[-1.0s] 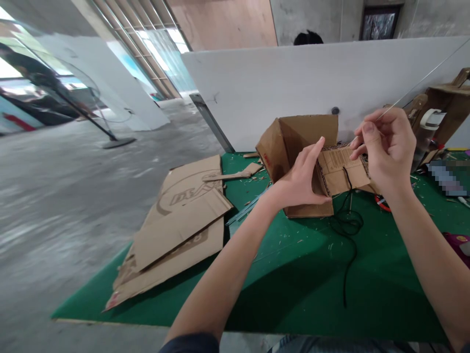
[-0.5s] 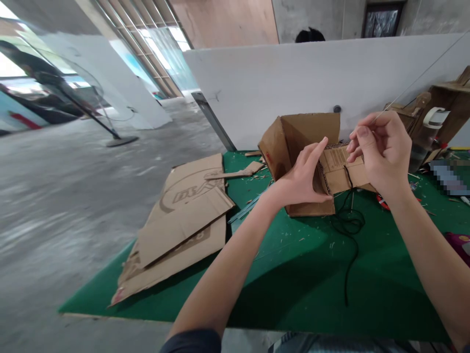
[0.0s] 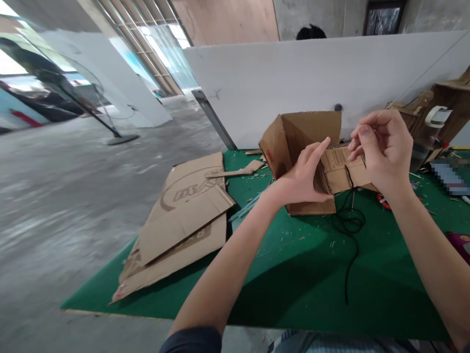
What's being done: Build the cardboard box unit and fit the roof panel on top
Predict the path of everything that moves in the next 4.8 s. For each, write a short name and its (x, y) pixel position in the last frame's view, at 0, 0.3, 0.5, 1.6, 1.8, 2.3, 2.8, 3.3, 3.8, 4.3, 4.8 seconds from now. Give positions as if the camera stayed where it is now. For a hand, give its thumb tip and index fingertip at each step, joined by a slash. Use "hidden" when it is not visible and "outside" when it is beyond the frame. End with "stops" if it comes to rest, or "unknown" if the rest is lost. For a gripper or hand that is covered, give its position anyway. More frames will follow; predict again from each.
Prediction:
small cardboard box with black cord: (341, 172) (337, 173) (333, 175) (338, 167) (338, 164) (337, 164) (337, 161) (334, 159) (336, 164) stops
thin wooden skewer: (393, 104) (365, 101) (352, 107) (313, 161) (312, 158) (310, 158) (306, 132) (303, 125) (317, 128) (322, 131) hidden
thin wooden skewer: hidden hidden hidden hidden hidden hidden hidden (337, 208) (412, 117) (413, 107) (395, 129)
left hand: (332, 200)/(332, 137) (337, 201)/(334, 139) (339, 200)/(331, 137) (329, 183)/(326, 152) (328, 178)/(323, 150) (327, 176)/(322, 151) (325, 176)/(320, 149) (324, 175)/(318, 148) (324, 184)/(326, 151) (326, 191)/(329, 156) (325, 196)/(331, 153)
right hand: (361, 127)/(356, 125) (336, 143)/(334, 144) (329, 153)/(328, 154) (321, 233)/(313, 232) (316, 228)/(310, 230) (305, 231)/(302, 233) (331, 247)/(327, 246) (344, 211)/(344, 208) (442, 92)/(454, 89) (394, 115)/(388, 105) (379, 123)/(377, 118)

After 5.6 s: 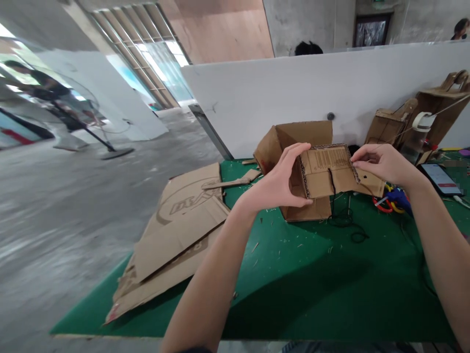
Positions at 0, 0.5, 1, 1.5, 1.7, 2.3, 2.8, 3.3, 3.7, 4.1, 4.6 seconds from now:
small cardboard box with black cord: (328, 172) (325, 169) (320, 164) (317, 162) (318, 162) (322, 160) (315, 156) (309, 163) (305, 165) (302, 166) (297, 167)
large folded cardboard shell: (286, 140) (286, 140) (286, 140) (286, 140) (286, 140) (286, 140) (286, 140) (286, 140) (274, 144) (281, 137) (284, 137)
thin wooden skewer: (389, 144) (353, 154) hidden hidden hidden (343, 125) hidden hidden hidden (318, 118) (313, 120)
left hand: (314, 203)/(315, 146) (315, 199)/(308, 138) (313, 189)/(300, 134) (305, 177)/(294, 132) (305, 175)/(294, 129) (307, 173)/(306, 132) (307, 171)/(305, 132) (295, 169)/(300, 146) (262, 154)/(261, 142) (258, 146)/(263, 137) (250, 133)/(249, 125)
right hand: (352, 164)/(351, 163) (349, 159)/(344, 150) (344, 175)/(343, 137) (339, 167)/(333, 139) (340, 168)/(335, 138) (344, 165)/(336, 135) (339, 157)/(328, 129) (327, 152)/(317, 129) (328, 156)/(314, 133) (330, 160)/(311, 136) (327, 164)/(306, 138)

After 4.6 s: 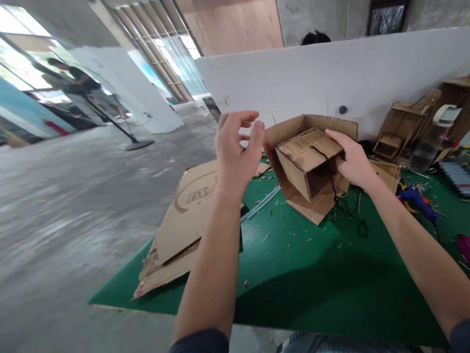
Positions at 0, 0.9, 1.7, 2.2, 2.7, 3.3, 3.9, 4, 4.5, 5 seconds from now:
thin wooden skewer: (276, 126) (283, 134) (288, 132) (283, 129) stops
left hand: (264, 124)/(263, 116) (312, 172)/(302, 145) (316, 175)/(302, 145) (316, 177)/(301, 142) (317, 170)/(301, 144) (315, 169)/(301, 145) stops
right hand: (340, 159)/(320, 131) (341, 158)/(321, 132) (342, 158)/(322, 132) (341, 158)/(321, 132) (340, 158)/(324, 131) (335, 151)/(322, 140) (304, 232)/(306, 228) (303, 226)/(306, 220) (302, 206)/(307, 204) (303, 204)/(306, 206)

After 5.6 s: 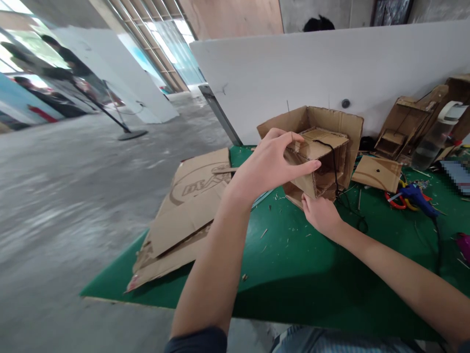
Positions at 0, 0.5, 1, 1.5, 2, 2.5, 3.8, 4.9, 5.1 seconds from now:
small cardboard box with black cord: (320, 159) (321, 159) (322, 159) (323, 159) (322, 161) (322, 161) (306, 157) (302, 173) (302, 175)
large folded cardboard shell: (308, 120) (308, 119) (308, 120) (308, 120) (308, 122) (309, 120) (315, 122) (321, 156) (319, 161)
left hand: (320, 163)/(305, 145) (320, 163)/(306, 146) (322, 164)/(307, 147) (322, 166)/(308, 146) (323, 167)/(309, 147) (323, 168)/(306, 146) (301, 148)/(288, 139) unknown
right hand: (304, 201)/(305, 203) (305, 201)/(305, 203) (304, 200)/(306, 201) (304, 201)/(304, 201) (304, 202)/(305, 202) (304, 202)/(307, 204) (327, 207)/(317, 206) (348, 188)/(326, 188) (348, 182)/(331, 179)

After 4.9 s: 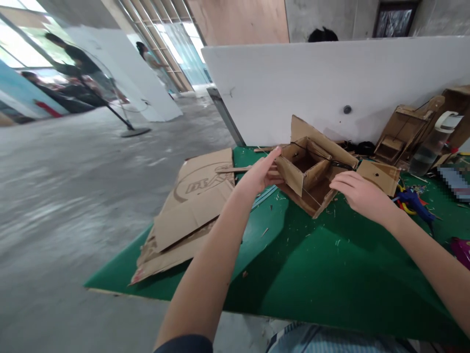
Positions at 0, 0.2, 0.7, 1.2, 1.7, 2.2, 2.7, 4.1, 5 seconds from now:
right hand: (348, 190)/(327, 190) (347, 185)/(331, 181) (352, 178)/(338, 178) (357, 190)/(350, 177) (346, 205)/(345, 194) (344, 204)/(341, 194) (344, 204)/(341, 194) (344, 202)/(344, 200) (342, 203)/(345, 202)

